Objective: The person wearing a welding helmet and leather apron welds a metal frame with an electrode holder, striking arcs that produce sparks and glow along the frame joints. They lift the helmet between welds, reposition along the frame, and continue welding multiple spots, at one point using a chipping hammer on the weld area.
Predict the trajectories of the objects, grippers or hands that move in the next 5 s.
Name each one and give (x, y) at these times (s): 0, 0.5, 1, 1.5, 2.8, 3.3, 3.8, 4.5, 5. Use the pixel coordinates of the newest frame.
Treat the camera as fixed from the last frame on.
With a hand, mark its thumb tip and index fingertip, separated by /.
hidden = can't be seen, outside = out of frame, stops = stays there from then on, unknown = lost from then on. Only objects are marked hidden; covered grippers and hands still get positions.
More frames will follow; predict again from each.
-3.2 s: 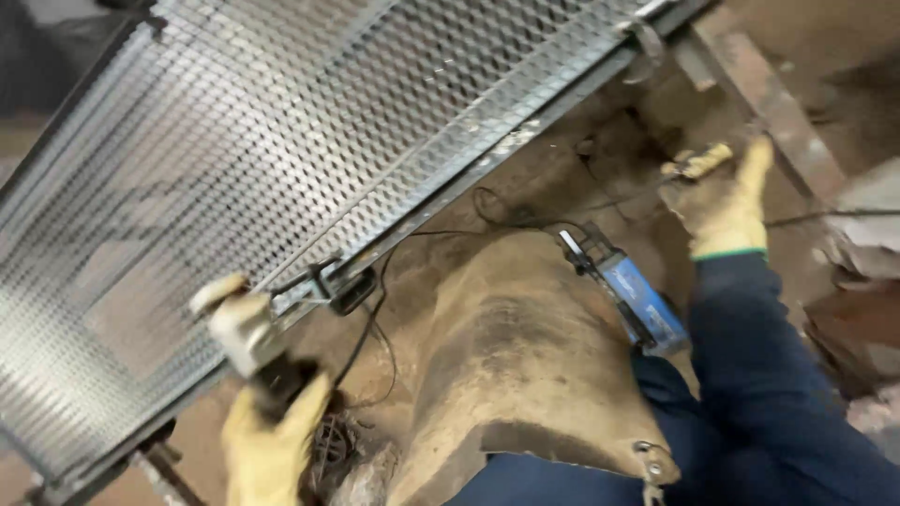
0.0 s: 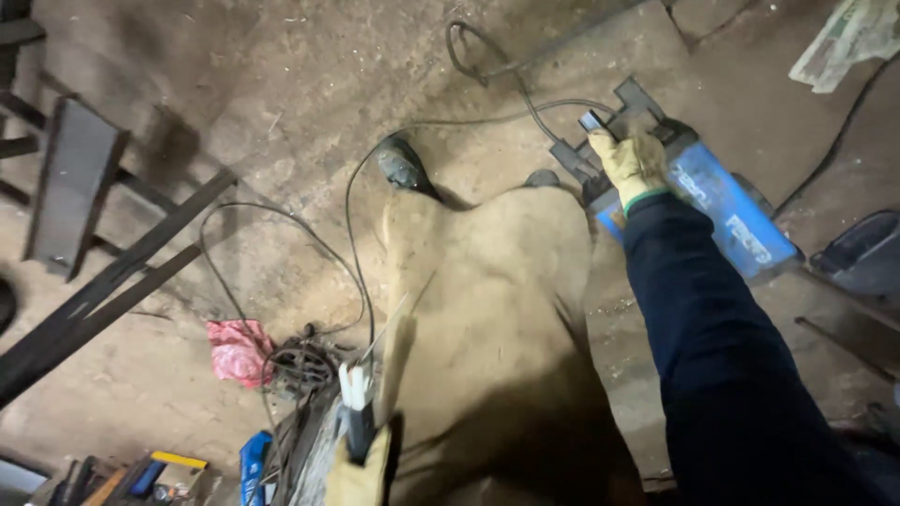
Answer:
black and white electrode holder with rod: hidden outside (274, 466) (303, 338) outside hidden hidden outside outside
right hand: (592, 139)/(609, 139) (713, 338)/(735, 323) (684, 419)/(678, 441) (549, 434)/(540, 439) (767, 502)/(746, 499) outside outside outside outside

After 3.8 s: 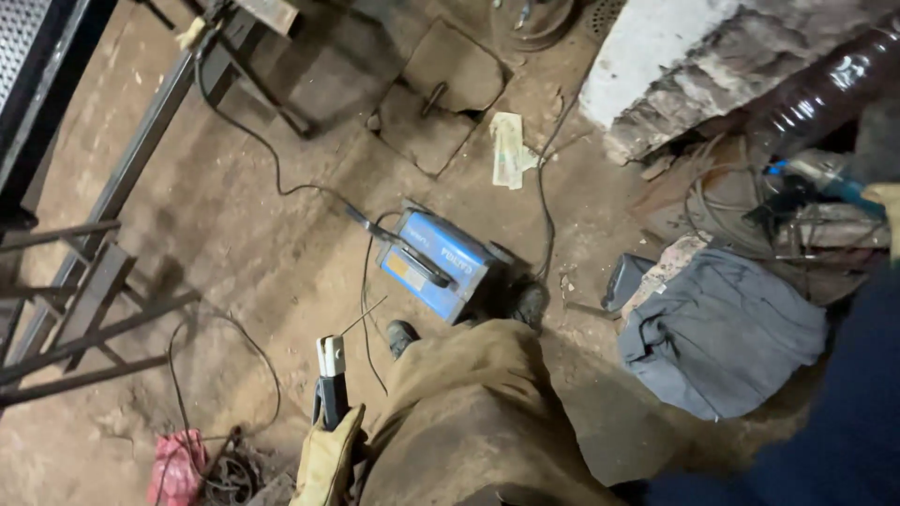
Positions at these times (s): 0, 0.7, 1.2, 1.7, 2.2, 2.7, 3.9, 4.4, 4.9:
black and white electrode holder with rod: hidden (140, 445) outside outside outside outside outside outside outside
dark handheld welding shield: (614, 278) (194, 428) outside outside outside (157, 145) (51, 43) (218, 225) (129, 234)
right hand: (588, 249)/(606, 248) (274, 500)/(275, 495) outside (16, 360)/outside (51, 256)/(28, 222) (115, 211)/(138, 189) (30, 146)/(58, 159) (147, 335)/(159, 351) (4, 256)/(13, 282)

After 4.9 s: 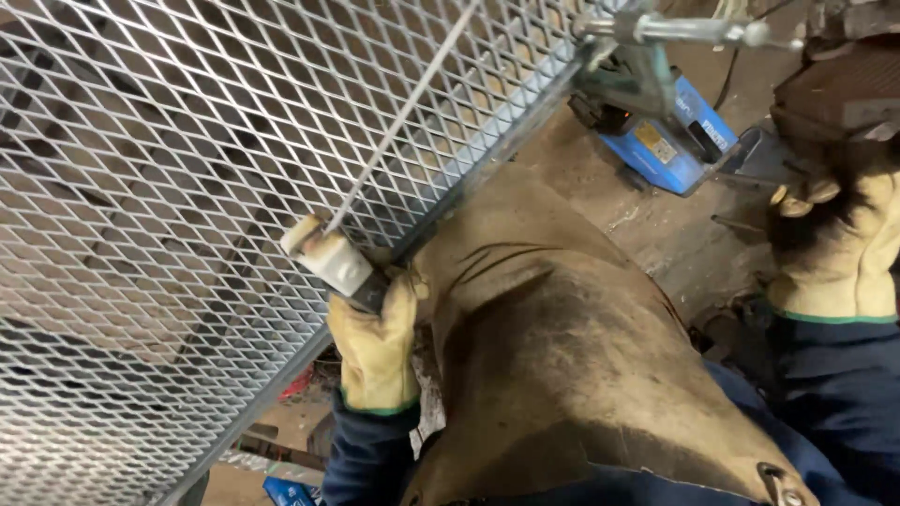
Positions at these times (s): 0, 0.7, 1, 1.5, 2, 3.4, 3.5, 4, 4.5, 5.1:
black and white electrode holder with rod: (345, 270) (396, 268) (466, 294) (491, 295) (513, 281) (531, 261) (535, 251) (551, 239) (546, 236) (539, 233)
dark handheld welding shield: (861, 112) outside outside outside outside outside outside (832, 28) (792, 140) (885, 28)
left hand: (399, 276)/(381, 257) (436, 294)/(408, 280) (503, 321)/(459, 297) (531, 321)/(481, 309) (547, 313)/(499, 298) (566, 297)/(514, 277) (568, 289)/(516, 268) (581, 278)/(539, 253) (573, 280)/(530, 260) (572, 271)/(531, 248)
right hand: outside/(877, 188) outside (827, 123)/(817, 153) (800, 113)/(773, 142) (834, 183)/(825, 170) (847, 195)/(832, 147) (826, 186)/(811, 139) (749, 212)/(724, 190) (757, 282)/(737, 258) (749, 238)/(733, 215)

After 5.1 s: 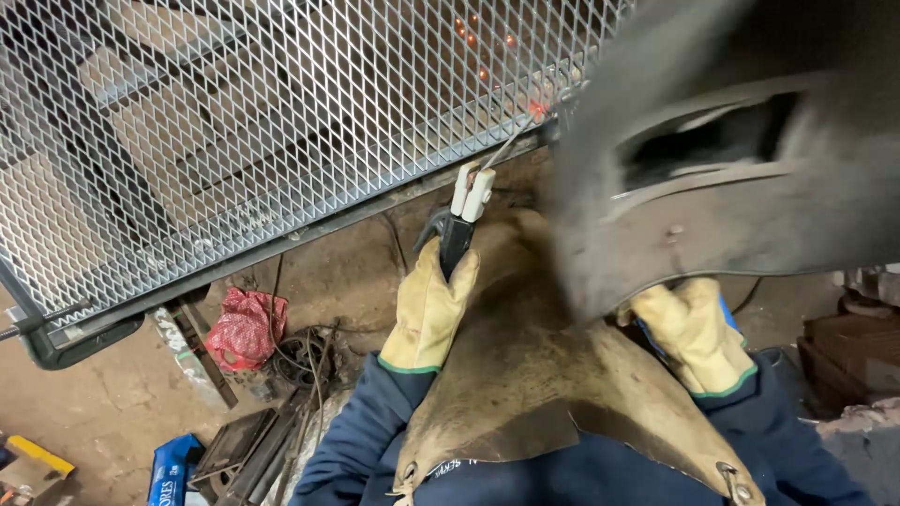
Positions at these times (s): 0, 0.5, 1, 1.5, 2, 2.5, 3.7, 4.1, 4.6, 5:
black and white electrode holder with rod: (463, 218) hidden hidden hidden (413, 257) (551, 270) (566, 216) hidden hidden hidden
dark handheld welding shield: (724, 148) (604, 177) (604, 174) (604, 174) (852, 202) (871, 78) outside (734, 64) (700, 105) (693, 105)
left hand: (472, 257)/(455, 232) (475, 272)/(467, 234) (460, 271)/(448, 244) (458, 256)/(440, 234) (427, 288)/(421, 266) (558, 306)/(539, 268) (601, 261)/(570, 238) (558, 268)/(549, 242) (560, 280)/(541, 252) (571, 335)/(549, 309)
right hand: (614, 287)/(612, 269) (578, 293)/(575, 269) (580, 290)/(575, 268) (577, 293)/(573, 268) (728, 278)/(711, 287) (787, 192)/(775, 220) (851, 27)/(793, 51) (782, 187)/(767, 183) (755, 209)/(744, 195) (746, 205)/(733, 193)

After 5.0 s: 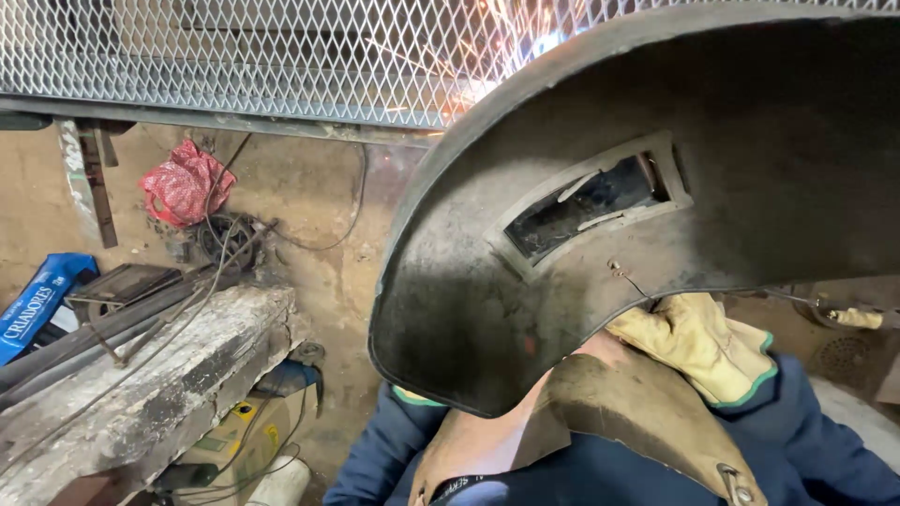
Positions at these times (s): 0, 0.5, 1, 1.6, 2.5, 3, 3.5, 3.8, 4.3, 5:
black and white electrode holder with rod: hidden hidden hidden (489, 237) (506, 222) hidden hidden hidden (505, 222) (533, 218)
dark handheld welding shield: (612, 197) (612, 194) (617, 197) (856, 185) (741, 179) (652, 195) (643, 202) (644, 201) (827, 190) (852, 220)
left hand: (439, 340)/(435, 309) (462, 317)/(452, 277) (479, 329)/(474, 291) (480, 281)/(479, 250) (507, 271)/(495, 232) (504, 269)/(491, 232) (485, 275)/(475, 247) (499, 269)/(486, 237) (505, 272)/(494, 243) (523, 265)/(518, 236)
right hand: (604, 306)/(603, 290) (604, 306)/(604, 284) (611, 308)/(611, 292) (745, 273)/(729, 278) (660, 311)/(655, 316) (628, 321)/(624, 307) (623, 323)/(627, 303) (623, 326)/(624, 303) (704, 313)/(684, 327) (721, 314)/(710, 316)

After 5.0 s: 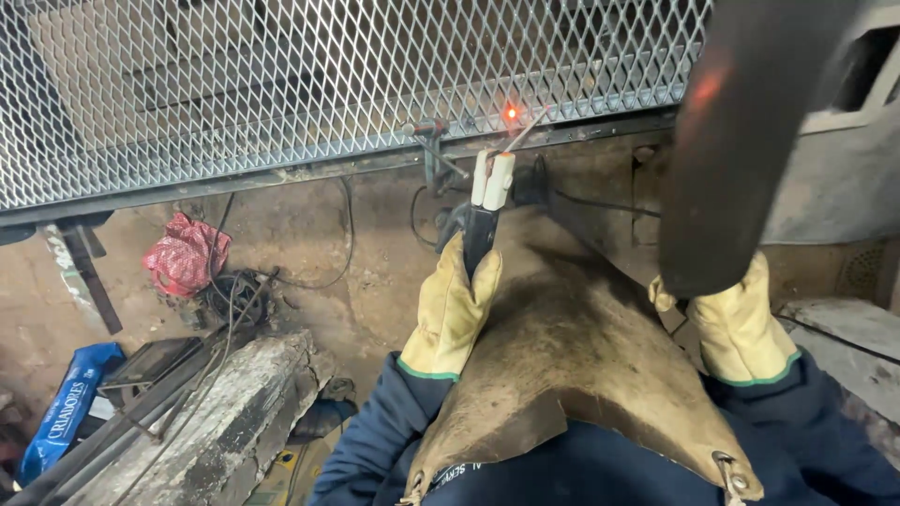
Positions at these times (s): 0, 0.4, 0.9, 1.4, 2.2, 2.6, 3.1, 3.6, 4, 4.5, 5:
black and white electrode holder with rod: (485, 208) hidden hidden hidden (510, 195) (524, 190) hidden hidden hidden (512, 201) (541, 189)
dark handheld welding shield: (787, 134) (637, 156) (616, 179) (617, 180) (876, 144) (813, 146) (644, 173) (644, 173) (644, 175) (890, 222) (893, 166)
left hand: (485, 256)/(476, 228) (468, 250)/(488, 225) (475, 253)/(483, 227) (486, 254)/(477, 222) (479, 232)/(498, 216) (498, 229)/(509, 211) (515, 237)/(511, 209) (521, 250)/(516, 213) (532, 262)/(528, 219) (512, 252)/(493, 220) (545, 241)/(526, 209)
right hand: (686, 259)/(679, 263) (620, 281)/(618, 271) (607, 283)/(606, 272) (604, 290)/(601, 272) (780, 250)/(753, 269) (692, 276)/(685, 287) (639, 297)/(637, 273) (636, 297)/(634, 269) (634, 298)/(633, 272) (753, 289)/(716, 317) (762, 268)/(734, 275)

